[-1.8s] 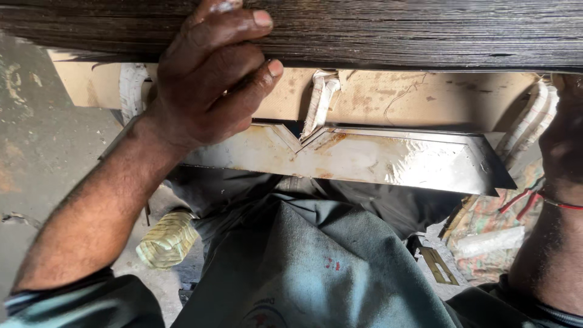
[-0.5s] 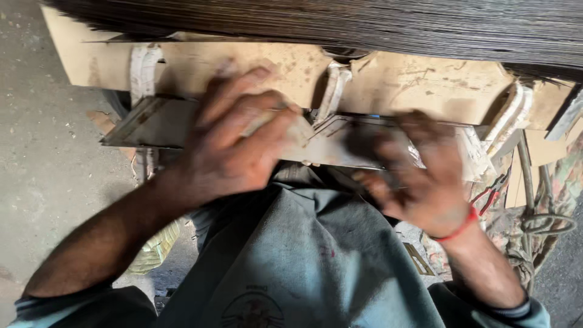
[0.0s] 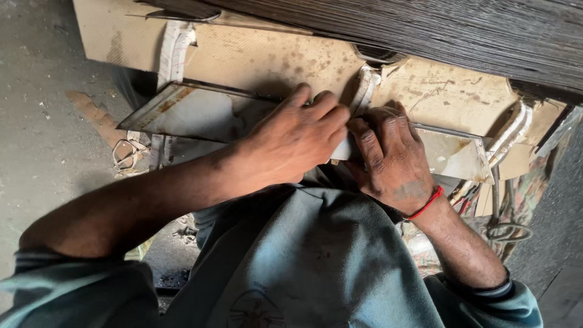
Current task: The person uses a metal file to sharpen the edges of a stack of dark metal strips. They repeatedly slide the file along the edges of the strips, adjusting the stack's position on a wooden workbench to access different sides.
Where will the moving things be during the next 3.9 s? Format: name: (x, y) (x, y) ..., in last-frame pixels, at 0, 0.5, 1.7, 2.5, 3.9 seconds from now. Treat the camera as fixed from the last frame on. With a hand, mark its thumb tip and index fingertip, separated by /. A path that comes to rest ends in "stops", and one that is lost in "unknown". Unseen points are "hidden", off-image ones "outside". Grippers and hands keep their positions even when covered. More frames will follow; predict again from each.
thin notched metal strip: (314, 137) (290, 106) (219, 8) (226, 8) (313, 74)
left hand: (311, 141)/(315, 122) (191, 110)/(191, 104) (181, 84)/outside (143, 44)/outside (92, 32)/(87, 31)
right hand: (346, 165)/(352, 118) (423, 135)/(415, 122) (243, 31)/outside outside (436, 107)/(467, 87)

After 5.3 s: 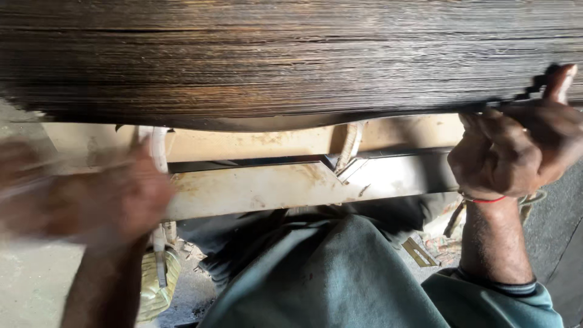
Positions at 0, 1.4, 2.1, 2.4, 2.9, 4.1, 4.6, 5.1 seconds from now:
thin notched metal strip: (296, 120) (345, 99) (359, 96) hidden hidden hidden hidden hidden
left hand: (156, 135)/(134, 128) (234, 104)/(220, 123) (259, 99)/(236, 119) (227, 104)/(214, 105) (191, 111)/(179, 103) (311, 128)/(324, 93) (369, 111)/(343, 116) (348, 122)/(339, 112)
right hand: (459, 110)/(473, 108) (476, 101)/(466, 107) (494, 93)/(481, 98) (505, 129)/(530, 114) (530, 107)/(564, 94) (509, 79)/(506, 72) (508, 54)/(518, 53) (523, 74)/(539, 76)

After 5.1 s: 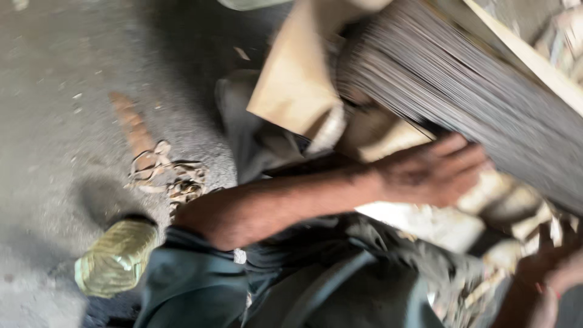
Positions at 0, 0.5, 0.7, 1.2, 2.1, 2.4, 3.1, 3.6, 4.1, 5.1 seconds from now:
thin notched metal strip: (433, 226) (433, 226) (433, 226) (433, 226) (412, 223) (432, 211) (577, 218) (558, 211) (575, 213) (568, 213)
left hand: (462, 183)/(461, 173) (439, 164)/(450, 155) (440, 165)/(438, 157) (436, 158)/(426, 160) (375, 227)/(414, 203) (363, 200)/(400, 168) outside outside outside outside
right hand: (572, 205)/(578, 211) (545, 211)/outside (539, 217)/(567, 218) (536, 235)/(562, 228) (405, 250)/(417, 216) (477, 279)/(494, 251) (567, 230)/(577, 239) (540, 231)/(550, 239) (539, 231)/(551, 236) (539, 227)/(546, 232)

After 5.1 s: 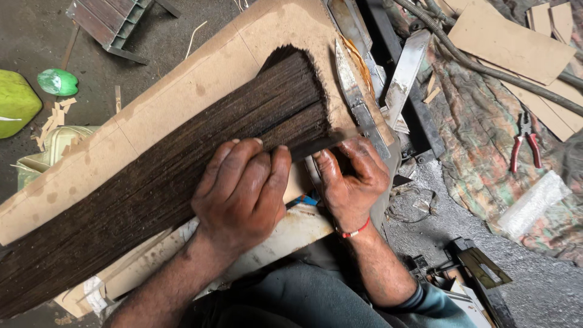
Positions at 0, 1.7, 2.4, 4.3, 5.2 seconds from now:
thin notched metal strip: (228, 187) (170, 234) (191, 230) (183, 228) (197, 224)
left hand: (272, 163)/(280, 148) (146, 250)/(137, 253) (210, 232)/(204, 221) (151, 249)/(153, 260) (144, 259)/(149, 257)
right hand: (322, 149)/(338, 142) (326, 159)/(320, 151) (334, 158)/(338, 150) (381, 132)/(360, 127) (422, 112)/(404, 114)

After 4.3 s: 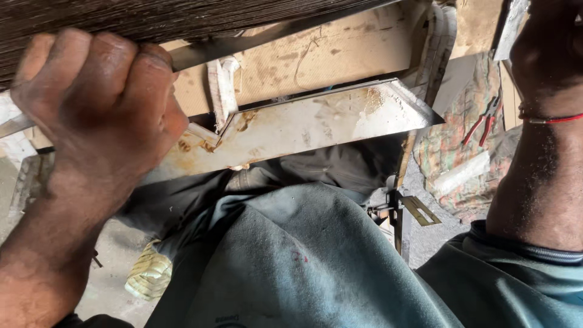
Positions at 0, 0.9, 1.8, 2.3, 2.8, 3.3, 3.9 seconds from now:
thin notched metal strip: (214, 50) (244, 50) (273, 60) (293, 18) (302, 34) (315, 28) (342, 18)
left hand: (120, 81)/(126, 99) (101, 95)/(110, 94) (329, 39)/(338, 30) outside outside outside outside
right hand: (528, 18)/outside outside (533, 63)/(581, 48) (466, 6)/outside (471, 13)/(503, 19) (460, 20)/(489, 23) (437, 23)/(473, 21)

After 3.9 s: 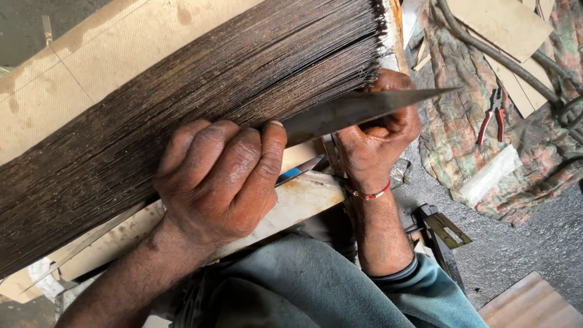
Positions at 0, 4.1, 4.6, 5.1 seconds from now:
thin notched metal strip: (232, 155) hidden (116, 212) (92, 225)
pointed knife-like metal file: hidden (416, 27) (268, 177) (221, 176)
left hand: (261, 142)/(274, 125) (123, 199)/(125, 199) (88, 214)/(93, 223) (81, 210)/(82, 226)
right hand: (336, 108)/(368, 96) (413, 67)/(441, 25) (316, 195)/(289, 182) (271, 189)/(216, 180)

